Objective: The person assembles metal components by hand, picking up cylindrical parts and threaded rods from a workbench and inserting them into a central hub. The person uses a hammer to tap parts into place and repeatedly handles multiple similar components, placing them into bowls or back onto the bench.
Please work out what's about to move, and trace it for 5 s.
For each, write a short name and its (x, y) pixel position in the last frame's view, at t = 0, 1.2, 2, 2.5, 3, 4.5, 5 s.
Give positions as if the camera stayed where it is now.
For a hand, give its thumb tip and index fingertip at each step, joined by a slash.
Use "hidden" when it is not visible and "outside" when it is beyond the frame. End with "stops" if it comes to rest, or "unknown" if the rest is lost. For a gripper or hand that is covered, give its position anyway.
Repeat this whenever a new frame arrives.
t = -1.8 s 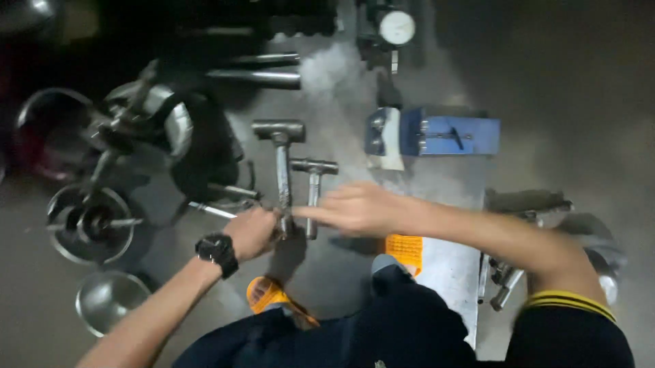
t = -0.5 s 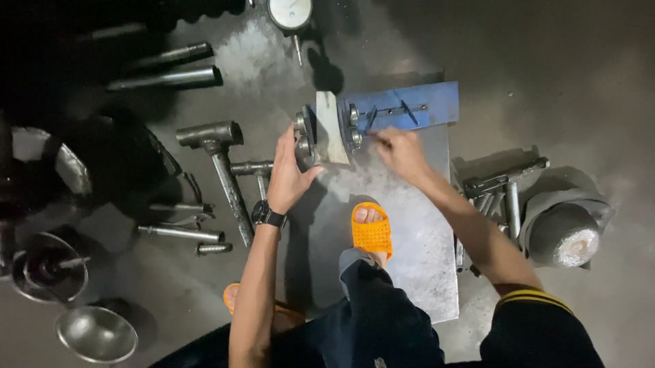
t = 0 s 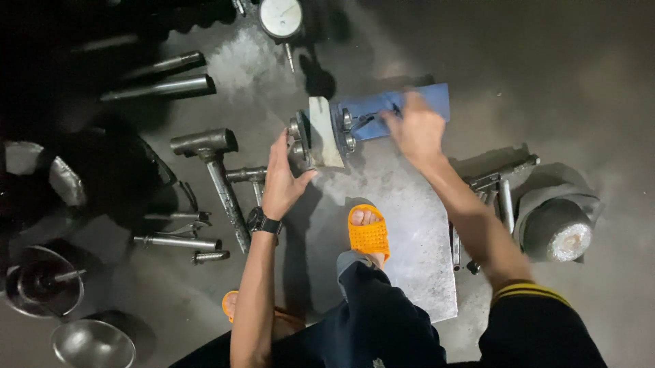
blue metal truing stand with rollers: (366, 120) (368, 119) (345, 83) (337, 80) stops
small steel T-shaped hammer: (257, 189) (257, 189) (257, 189) (257, 189) (257, 189) (257, 191) (182, 257)
steel bearing puller with long side handle: (503, 181) (503, 181) (503, 181) (521, 198) (519, 189) hidden hidden
left hand: (315, 172)/(284, 128) (312, 148)/(293, 127) (288, 117)/(266, 88) (193, 240)/(192, 201) (139, 271)/(129, 246) (268, 193)/(256, 187) (199, 261)/(192, 259)
right hand: (382, 122)/(401, 114) (393, 138)/(386, 93) (379, 108)/(368, 48) (501, 175)/(500, 172) (506, 203)/(513, 189) unknown

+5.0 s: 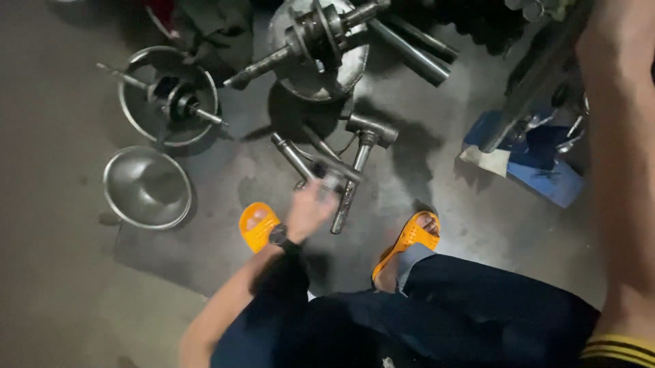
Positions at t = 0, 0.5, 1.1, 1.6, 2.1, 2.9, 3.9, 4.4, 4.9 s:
small steel T-shaped hammer: (327, 184) (272, 153) (283, 178) stops
steel bearing puller with long side handle: hidden hidden outside outside (505, 48) (541, 53) (409, 83) (452, 82) (506, 97)
left hand: (332, 197)/(324, 190) (274, 151)/(265, 154) (279, 53)/(272, 54) (254, 22)/outside (387, 31)/(397, 10) (384, 49)/(404, 23) (388, 43)/(408, 26) (387, 43)/(408, 29) (389, 50)/(397, 35)

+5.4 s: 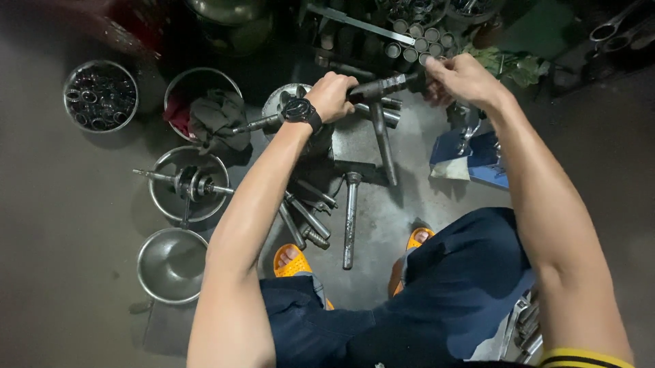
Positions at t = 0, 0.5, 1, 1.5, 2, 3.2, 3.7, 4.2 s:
steel bearing puller with long side handle: (375, 104) (374, 104) (374, 103) (374, 104) (376, 103) (375, 110) (349, 116) (328, 120)
steel crankshaft with bearing: (285, 114) (285, 114) (285, 114) (285, 114) (282, 116) (297, 119) hidden hidden
left hand: (349, 108)/(354, 95) (348, 109)/(353, 98) (347, 108)/(352, 99) (355, 109)/(355, 98) (361, 90)/(368, 92) (390, 92)/(391, 81) unknown
right hand: (425, 65)/(436, 83) (427, 69)/(444, 76) (423, 67)/(437, 82) (419, 83)/(424, 84) (422, 73)/(427, 82) (438, 102)/(441, 56) (517, 340)/(519, 340) (502, 343)/(511, 347)

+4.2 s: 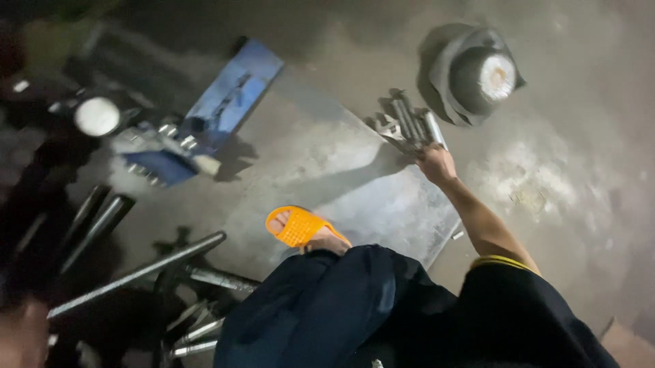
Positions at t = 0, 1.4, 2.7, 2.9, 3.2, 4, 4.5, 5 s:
steel bearing puller with long side handle: (72, 305) (61, 287) (43, 297) (45, 298) (36, 305) (33, 305) (22, 317) (43, 342)
adjustable wrench: (405, 143) (49, 319) outside outside outside (33, 314) outside outside
left hand: (43, 291)/(40, 329) (29, 271)/(21, 272) (7, 283)/(14, 282) (7, 283)/(16, 283) outside/(8, 291) (21, 288)/(23, 290) (8, 298)/(13, 296) (38, 316)/(29, 325)
right hand: (415, 159)/(422, 151) (150, 253)/(171, 260) (45, 281)/(4, 270) (50, 262)/(6, 252) (40, 266)/(1, 255) (136, 272)/(147, 265) outside outside

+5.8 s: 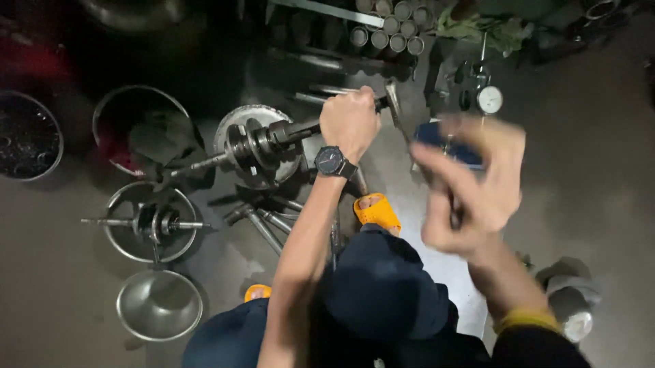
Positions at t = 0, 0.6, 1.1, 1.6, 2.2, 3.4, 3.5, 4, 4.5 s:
adjustable wrench: (414, 148) (394, 125) (409, 187) (398, 86) (404, 169) (395, 132) (390, 135) (373, 161) (351, 168)
steel crankshaft with bearing: (251, 146) (248, 150) (247, 152) (240, 146) (243, 153) (239, 150) stops
left hand: (367, 111)/(362, 108) (368, 121)/(364, 118) (371, 120)/(369, 120) (375, 133)/(369, 129) (361, 108)/(363, 111) (357, 111)/(360, 98) (355, 106)/(358, 86) (351, 105)/(355, 86) (351, 101)/(356, 82)
right hand: (444, 170)/(414, 146) (384, 122)/(385, 127) (440, 216)/(439, 186) (375, 17)/outside (414, 224)/(423, 197) (387, 154)/(384, 151) (399, 145)/(388, 169) (374, 145)/(377, 142) (383, 111)/(385, 69)

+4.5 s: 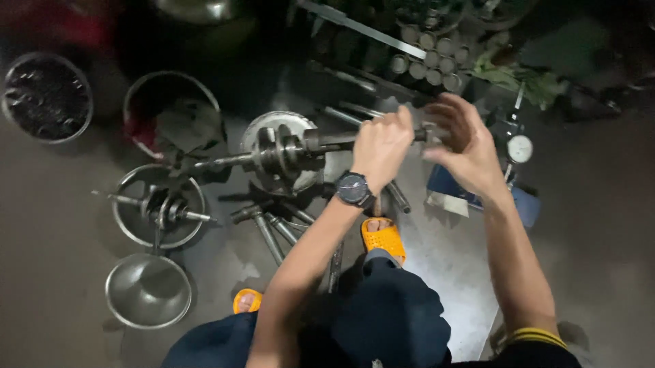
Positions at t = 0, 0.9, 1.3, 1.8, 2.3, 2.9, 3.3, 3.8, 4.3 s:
steel bearing puller with long side handle: (370, 143) (376, 137) (431, 124) (400, 177) (382, 173) stops
steel crankshaft with bearing: (278, 150) (277, 159) (277, 159) (277, 159) (277, 159) (275, 160) stops
left hand: (393, 126)/(402, 108) (404, 139)/(403, 108) (326, 141)/(313, 110) (222, 227)/(220, 217) (253, 202)/(249, 194) (299, 177)/(251, 139) (296, 176)/(254, 136) (298, 171)/(259, 145) (295, 164)/(260, 125)
right hand: (426, 143)/(437, 103) (355, 166)/(367, 158) (409, 179)/(418, 185) (396, 221)/(401, 226) (385, 214)/(401, 212) (317, 161)/(308, 135) (322, 156)/(339, 150) (357, 169)/(346, 125) (303, 245)/(305, 241)

